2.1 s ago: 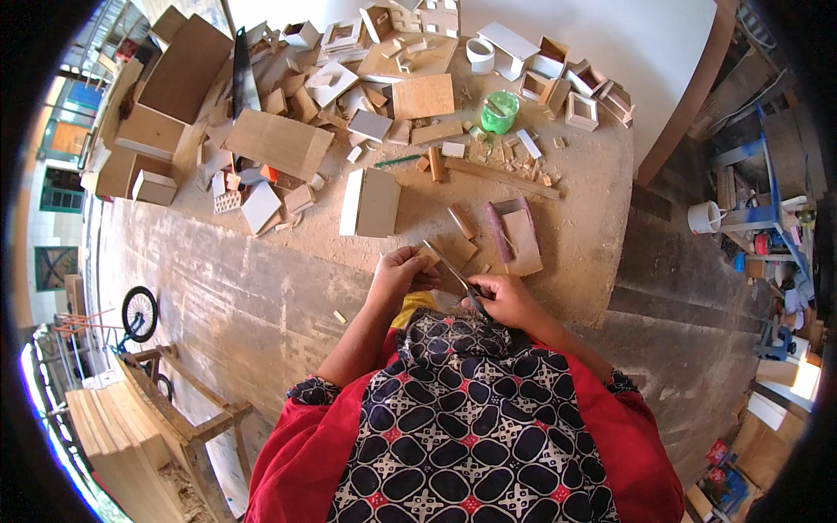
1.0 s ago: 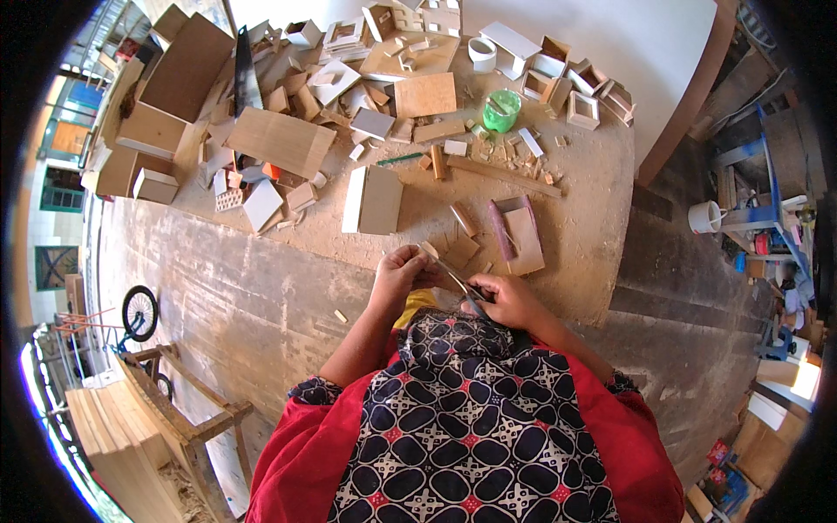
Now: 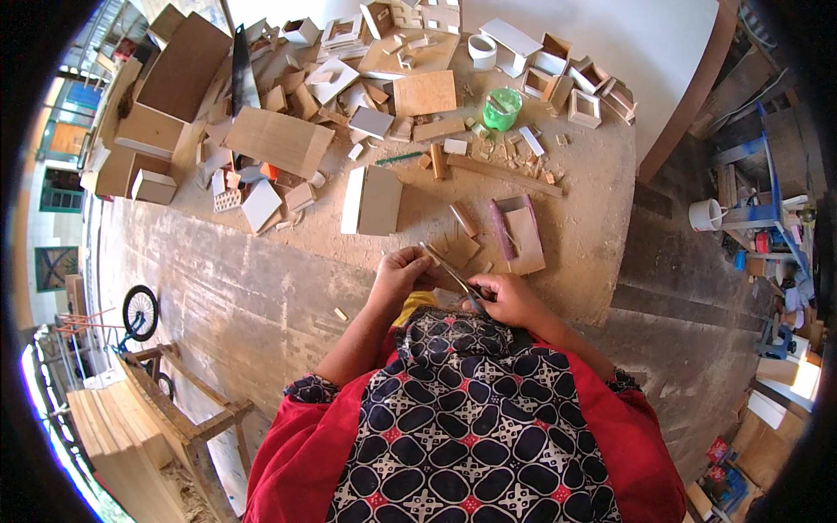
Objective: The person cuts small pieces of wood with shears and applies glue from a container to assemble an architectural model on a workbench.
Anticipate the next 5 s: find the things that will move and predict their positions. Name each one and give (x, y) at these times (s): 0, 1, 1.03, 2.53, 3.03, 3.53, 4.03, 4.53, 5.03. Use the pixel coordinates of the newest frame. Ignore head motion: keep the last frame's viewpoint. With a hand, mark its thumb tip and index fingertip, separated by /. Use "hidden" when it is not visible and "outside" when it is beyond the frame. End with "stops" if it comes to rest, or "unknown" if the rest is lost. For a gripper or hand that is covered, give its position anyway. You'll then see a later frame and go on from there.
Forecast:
black-handled metal shears: (460, 280) (464, 275) (465, 276) (566, 254) stops
wooden glue applicator stick: (498, 106) (498, 106) (498, 106) hidden (498, 97) (503, 99) (526, 90) (529, 150) (511, 216)
small thin wood strip: (429, 254) (429, 254) (429, 254) (453, 215) hidden hidden hidden (446, 232) (465, 244)
left hand: (427, 257)/(433, 261) (427, 255)/(433, 258) (427, 255)/(432, 257) (443, 244)/(447, 216) (452, 241)/(456, 216) (452, 239)/(455, 222) (452, 232)/(450, 226) (437, 227)/(438, 225) (452, 244)/(449, 238)
right hand: (463, 307)/(467, 287) (465, 302)/(467, 289) (466, 301)/(467, 288) (499, 102)/(504, 93) (494, 100)/(503, 97) (498, 95)/(504, 94) (541, 86)/(543, 82) (567, 148)/(561, 139) (550, 209)/(543, 199)

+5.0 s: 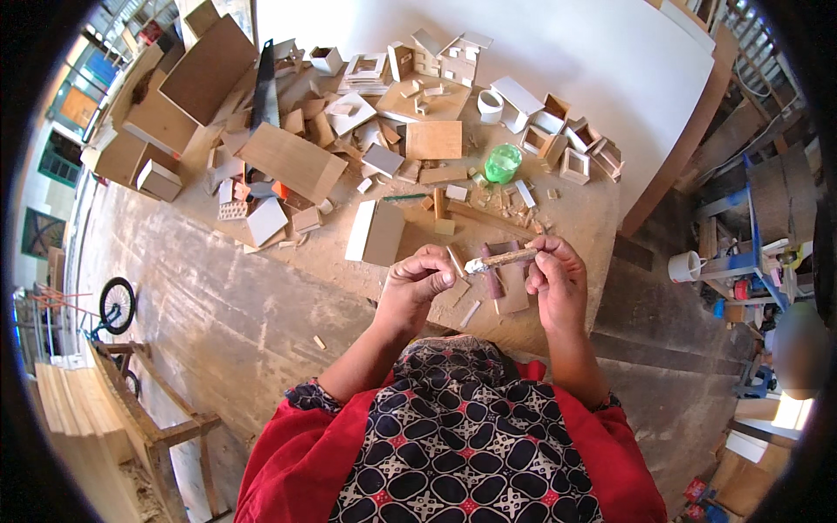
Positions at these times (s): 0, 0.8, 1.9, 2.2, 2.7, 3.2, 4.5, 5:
wooden glue applicator stick: (504, 259) (501, 279) (523, 311) (508, 298) (511, 288) (494, 292) (519, 152) (502, 162)
small thin wood strip: (462, 280) (463, 295) (465, 328) (465, 325) (459, 318) (456, 324) (396, 269) (379, 289)
left hand: (450, 279)/(448, 274) (453, 294)/(446, 289) (451, 332)/(450, 320) (449, 330)/(447, 318) (443, 318)/(440, 310) (445, 320)/(441, 314) (377, 278)/(378, 277) (376, 292)/(376, 289)
right hand: (539, 254)/(532, 245) (537, 269)/(528, 261) (555, 281)/(543, 273) (544, 273)/(530, 266) (545, 258)/(530, 248) (529, 263)/(517, 255) (522, 150)/(525, 143) (445, 268)/(445, 261)

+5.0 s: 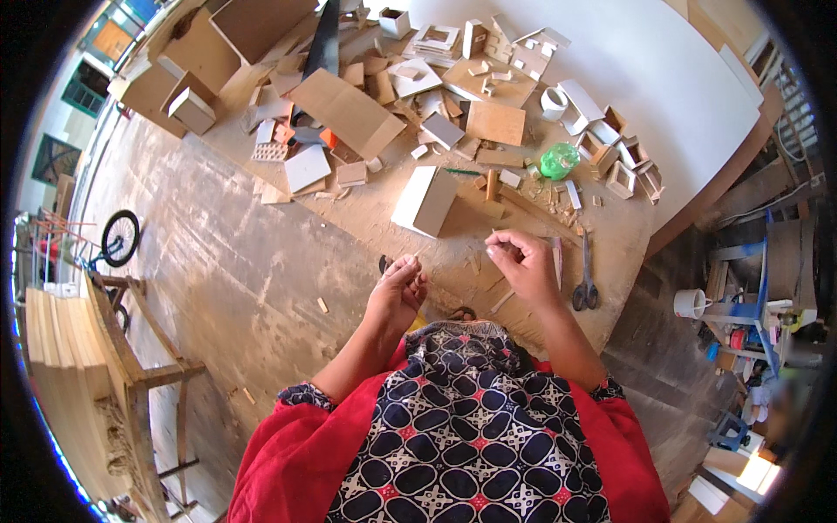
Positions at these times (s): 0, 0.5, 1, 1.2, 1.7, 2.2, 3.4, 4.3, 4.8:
small thin wood strip: (415, 259) (417, 246) (425, 239) (433, 233) (434, 229) (432, 231) (437, 223) (447, 231) (444, 236)
left hand: (412, 261)/(412, 259) (407, 250)/(408, 249) (413, 238)/(413, 238) (419, 232)/(419, 231) (420, 230)/(419, 224) (418, 230)/(419, 225) (418, 251)/(425, 234) (380, 242)/(369, 210) (411, 219)/(387, 183)
right hand: (491, 250)/(492, 242) (474, 264)/(475, 258) (446, 247)/(451, 240) (445, 241)/(449, 236) (442, 239)/(448, 234) (441, 237)/(446, 235) (442, 234)/(446, 231) (456, 233)/(460, 230) (456, 234)/(454, 222)

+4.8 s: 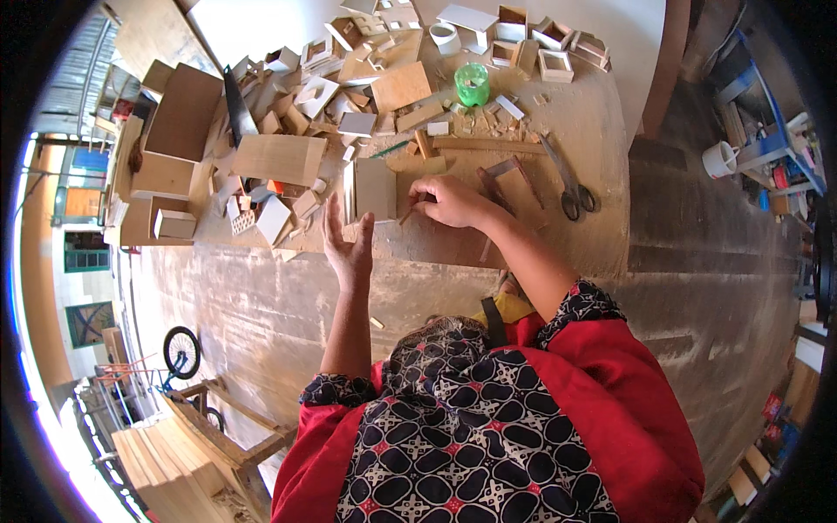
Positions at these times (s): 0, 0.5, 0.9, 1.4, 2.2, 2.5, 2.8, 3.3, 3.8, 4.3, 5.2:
small thin wood strip: (408, 214) (396, 186) (395, 187) (394, 197) (391, 216) (393, 211) stops
left hand: (369, 215)/(334, 197) (360, 218)/(339, 201) (361, 219)/(340, 202) (332, 235)/(325, 214) (380, 229)/(345, 196) (382, 226)/(350, 193) (382, 226)/(352, 193) (388, 230)/(352, 193) (384, 228)/(347, 193) (384, 221)/(348, 192) (391, 213)/(352, 187)
right hand: (417, 207)/(411, 197) (405, 190)/(398, 184) (407, 191)/(395, 185) (416, 201)/(414, 196) (402, 218)/(407, 214) (403, 214)/(407, 212) (406, 215)/(410, 213) (410, 212)/(413, 209) (403, 213)/(406, 209) (402, 213)/(405, 210) (403, 214)/(410, 204)

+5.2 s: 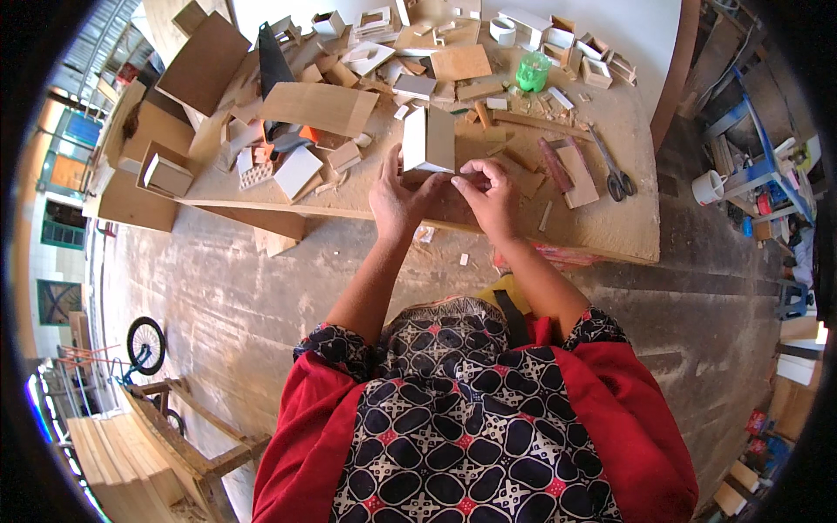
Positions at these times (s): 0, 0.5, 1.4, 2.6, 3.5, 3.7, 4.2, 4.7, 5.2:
small thin wood strip: hidden hidden hidden hidden (496, 169) (500, 169) (493, 202) (479, 225) (471, 230)
right hand: (456, 179)/(464, 170) (450, 176)/(461, 164) (501, 157)/(504, 150) (518, 132)/(516, 130) (503, 171)/(507, 167) (504, 174)/(506, 166) (499, 213)/(499, 190) (534, 169)/(529, 153) (527, 74)/(531, 73)

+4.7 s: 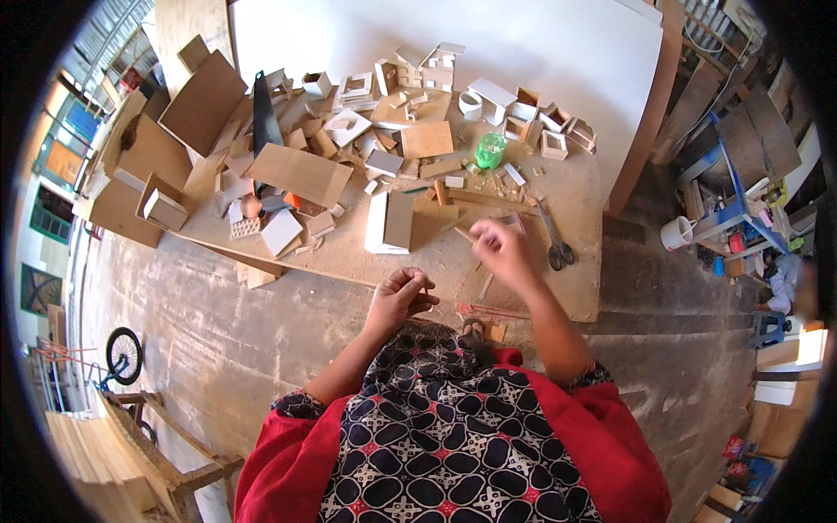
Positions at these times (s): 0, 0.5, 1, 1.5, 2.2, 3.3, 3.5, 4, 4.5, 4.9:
wooden glue applicator stick: (490, 146) (485, 149) (489, 163) (452, 283) (437, 308) (440, 315) (424, 315) (424, 324) (417, 304) (420, 303)
small thin wood strip: (428, 293) (417, 299) (407, 295) (418, 321) (405, 330) (382, 347) (382, 347) (381, 340) stops
left hand: (419, 275)/(423, 279) (399, 290)/(404, 289) (388, 290)/(390, 287) (407, 322)/(404, 318) (391, 335)/(387, 332) (381, 372)/(373, 369) (382, 369)/(374, 364) (380, 364)/(373, 362) (377, 367)/(371, 362) (371, 359)/(367, 356)
right hand: (478, 245)/(475, 231) (487, 150)/(491, 148) (515, 156)/(508, 153) (492, 265)/(473, 262) (474, 301)/(460, 292) (489, 298)/(464, 284) (469, 299)/(447, 286) (460, 297)/(438, 288) (459, 290)/(436, 279) (461, 289)/(441, 277)

